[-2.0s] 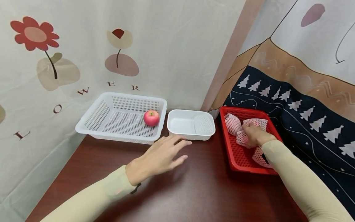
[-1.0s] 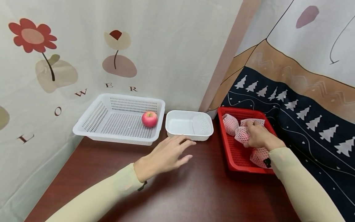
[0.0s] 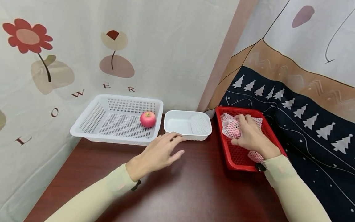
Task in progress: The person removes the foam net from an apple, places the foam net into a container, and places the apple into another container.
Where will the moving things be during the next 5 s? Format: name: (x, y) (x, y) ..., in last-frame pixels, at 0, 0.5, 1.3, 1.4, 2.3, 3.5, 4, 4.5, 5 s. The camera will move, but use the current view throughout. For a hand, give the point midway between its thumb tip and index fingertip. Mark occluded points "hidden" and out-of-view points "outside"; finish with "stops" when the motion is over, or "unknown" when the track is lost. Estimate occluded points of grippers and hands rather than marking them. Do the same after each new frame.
red apple: (234, 129) (223, 131) (207, 135) (205, 135) (188, 140) (181, 141) (180, 142) (178, 143) (174, 142)
white foam net: (232, 129) (222, 131) (206, 135) (204, 135) (187, 140) (180, 142) stops
left hand: (180, 145) (173, 143) (169, 137) (169, 137) (175, 138) (170, 141) stops
right hand: (229, 129) (219, 130) (202, 135) (200, 136) (184, 140) (177, 141) stops

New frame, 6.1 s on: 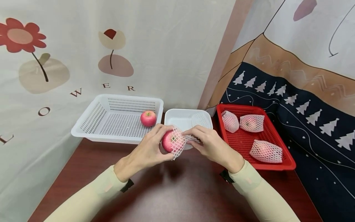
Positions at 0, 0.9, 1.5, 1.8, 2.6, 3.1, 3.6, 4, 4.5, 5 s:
red apple: (172, 141) (168, 139) (167, 138) (165, 137) (159, 136) (156, 136) stops
white foam net: (180, 142) (182, 141) (185, 139) (187, 138) (186, 136) (190, 129) (192, 119) (190, 114) (190, 119) (189, 123)
left hand: (169, 142) (167, 140) (166, 139) (164, 138) (157, 137) (154, 136) stops
right hand: (181, 140) (185, 139) (188, 138) (188, 135) (190, 131) (194, 125) (195, 116) (192, 111) (190, 117) (190, 119)

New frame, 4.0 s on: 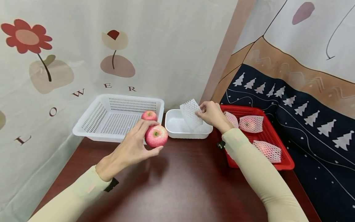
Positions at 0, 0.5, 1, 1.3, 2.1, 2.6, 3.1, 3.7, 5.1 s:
red apple: (156, 136) (157, 136) (156, 135) (155, 134) (155, 133) (152, 130) (151, 125) (147, 116) (139, 104)
white foam net: (191, 114) (191, 119) (190, 123) stops
left hand: (155, 137) (154, 137) (154, 135) (153, 135) (153, 133) (152, 129) (150, 125) (145, 115) (135, 103)
right hand: (193, 111) (191, 117) (191, 119) (191, 118) (187, 116) (185, 120) (186, 126) (189, 133) (196, 138)

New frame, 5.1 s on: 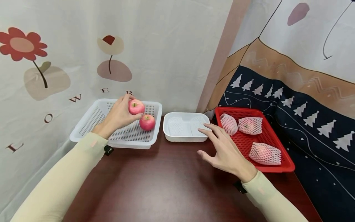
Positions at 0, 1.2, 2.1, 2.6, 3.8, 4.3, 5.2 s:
red apple: (136, 108) (132, 109) (132, 117) (131, 120) (128, 122) stops
white foam net: (265, 154) (265, 154) (265, 154) (265, 154) (265, 154) (265, 154) (255, 154)
left hand: (133, 107) (127, 108) (127, 117) (127, 122) (130, 114) (136, 119) (142, 136)
right hand: (194, 141) (206, 138) (222, 134) (224, 133) (231, 132) (240, 136) (247, 151)

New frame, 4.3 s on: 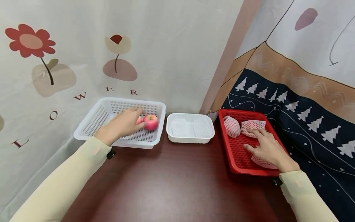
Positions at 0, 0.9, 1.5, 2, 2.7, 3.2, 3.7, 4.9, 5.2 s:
red apple: (263, 160) (263, 157) (263, 158) (262, 157) (252, 144) (240, 144) (226, 150) (204, 158) (200, 158)
white foam net: (264, 162) (263, 157) (263, 159) (262, 158) (254, 146) (243, 148) (228, 157) (204, 160) (201, 160)
left hand: (141, 119) (146, 136) (152, 143) (156, 150) (159, 156) (161, 156) (166, 154) (181, 151) (184, 150)
right hand: (244, 138) (250, 154) (255, 153) (255, 155) (244, 142) (231, 140) (216, 143) (195, 152) (192, 153)

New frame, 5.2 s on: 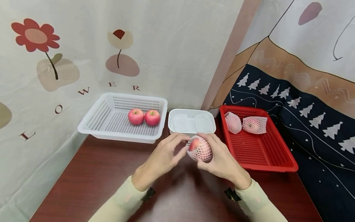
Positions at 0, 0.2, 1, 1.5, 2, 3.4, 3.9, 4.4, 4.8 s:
red apple: (200, 149) (199, 149) (198, 144) (197, 140) (193, 136) (183, 132) (182, 132) stops
white foam net: (200, 149) (199, 149) (198, 144) (198, 141) (195, 138) (189, 135) stops
left hand: (185, 144) (186, 144) (188, 140) (187, 139) (184, 136) (176, 133) stops
right hand: (193, 147) (191, 148) (191, 142) (191, 136) (188, 132) (190, 132) (192, 132) stops

